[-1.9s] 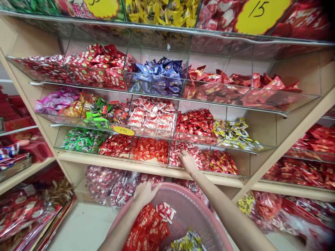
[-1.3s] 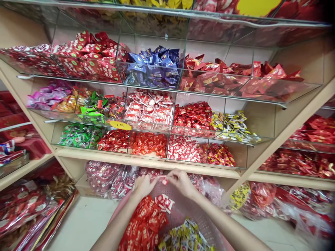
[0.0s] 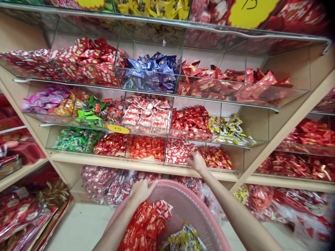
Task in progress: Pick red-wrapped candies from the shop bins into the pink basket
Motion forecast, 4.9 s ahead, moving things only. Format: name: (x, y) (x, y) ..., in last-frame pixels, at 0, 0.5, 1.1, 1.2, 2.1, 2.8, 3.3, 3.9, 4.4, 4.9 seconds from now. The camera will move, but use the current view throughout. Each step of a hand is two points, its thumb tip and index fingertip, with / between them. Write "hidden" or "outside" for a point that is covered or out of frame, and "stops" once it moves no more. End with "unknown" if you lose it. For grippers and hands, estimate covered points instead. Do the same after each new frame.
red-and-white wrapped candies: hidden (188, 157) (170, 199) (169, 207) hidden hidden hidden hidden hidden hidden
red-and-white wrapped candies: hidden hidden hidden hidden hidden (177, 149) (172, 167) (161, 199) hidden hidden
right hand: (188, 158)/(189, 156) (187, 158)/(188, 156) (174, 201)/(172, 197) (177, 212)/(172, 206) (169, 180)/(168, 177) (177, 151)/(176, 150) (174, 166)/(173, 168) (162, 198)/(161, 200) (174, 166)/(173, 167) (175, 161)/(176, 164)

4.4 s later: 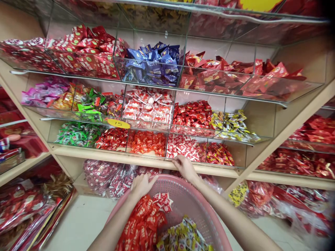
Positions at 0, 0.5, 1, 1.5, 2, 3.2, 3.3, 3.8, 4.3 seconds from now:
red-and-white wrapped candies: hidden hidden (184, 152) (163, 191) hidden hidden hidden hidden hidden
red-and-white wrapped candies: hidden hidden hidden hidden hidden hidden (177, 157) (161, 193) hidden
right hand: (175, 161)/(173, 162) (176, 156)/(177, 159) (180, 152)/(180, 157) (167, 192)/(168, 196) (173, 173)/(177, 180) unknown

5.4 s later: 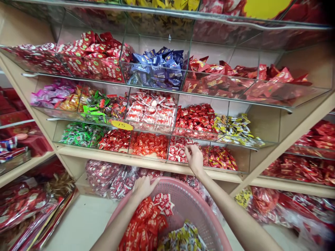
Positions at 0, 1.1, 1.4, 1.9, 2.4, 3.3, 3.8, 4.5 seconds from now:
red-and-white wrapped candies: (188, 149) (170, 197) hidden hidden hidden hidden hidden hidden
red-and-white wrapped candies: hidden hidden hidden (180, 157) (184, 151) (172, 190) hidden hidden
right hand: (187, 149)/(185, 150) (171, 195)/(172, 195) (181, 163)/(178, 163) (181, 158)/(179, 158) (182, 154)/(181, 156) (171, 192)/(170, 192) (188, 157)/(188, 155) (186, 156)/(188, 154)

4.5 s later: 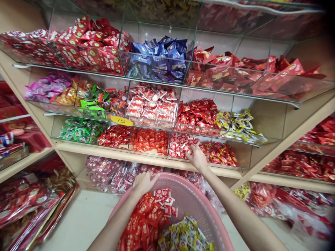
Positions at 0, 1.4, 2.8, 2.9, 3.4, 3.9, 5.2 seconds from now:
pink plastic basket: (170, 221) (175, 243) (175, 210) (176, 210) (170, 206) (168, 201) (171, 209)
red-and-white wrapped candies: (189, 151) (178, 222) hidden hidden hidden hidden hidden
left hand: (159, 175)/(152, 178) (165, 180)/(159, 183) (171, 168)/(163, 173) (171, 168)/(164, 171) (163, 166)/(160, 161) (161, 161)/(159, 165) (162, 161)/(159, 166)
right hand: (186, 152)/(188, 150) (184, 232)/(180, 225) (187, 201)/(184, 198) (188, 191)/(186, 192) (188, 177)/(186, 181) (176, 155)/(175, 158) (182, 157)/(182, 161)

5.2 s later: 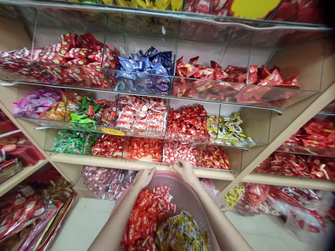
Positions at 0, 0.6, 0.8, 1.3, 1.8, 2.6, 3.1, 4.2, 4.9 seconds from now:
red-and-white wrapped candies: (175, 163) (170, 197) (171, 196) hidden hidden hidden hidden hidden hidden
red-and-white wrapped candies: hidden hidden hidden hidden hidden hidden hidden (169, 162) (165, 198)
right hand: (174, 165)/(174, 168) (172, 199)/(172, 203) (171, 199)/(173, 203) (166, 216)/(166, 212) (167, 215)/(164, 211) (148, 199)/(148, 201) (158, 181)/(158, 183) (168, 164)/(169, 163) (166, 212)/(164, 203)

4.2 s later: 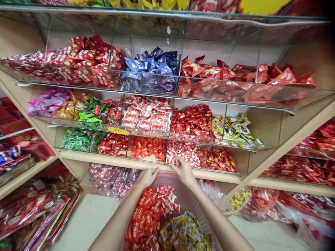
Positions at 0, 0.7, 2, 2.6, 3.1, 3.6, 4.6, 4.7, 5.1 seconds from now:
pink plastic basket: (169, 218) (171, 218) (172, 217) (171, 218) (171, 212) (171, 211) (168, 203) (166, 204) (165, 199)
red-and-white wrapped candies: (173, 162) (168, 198) hidden hidden hidden hidden hidden hidden hidden
red-and-white wrapped candies: hidden hidden (186, 160) (170, 198) hidden hidden hidden hidden hidden
red-and-white wrapped candies: hidden hidden hidden hidden (183, 155) (181, 155) (169, 191) hidden hidden
right hand: (172, 164)/(173, 163) (169, 212)/(167, 203) (182, 162)/(185, 163) (171, 201)/(168, 194) (182, 157)/(184, 153) (180, 155)/(181, 153) (169, 194)/(169, 191) (170, 178)/(170, 181) (174, 150)/(173, 144)

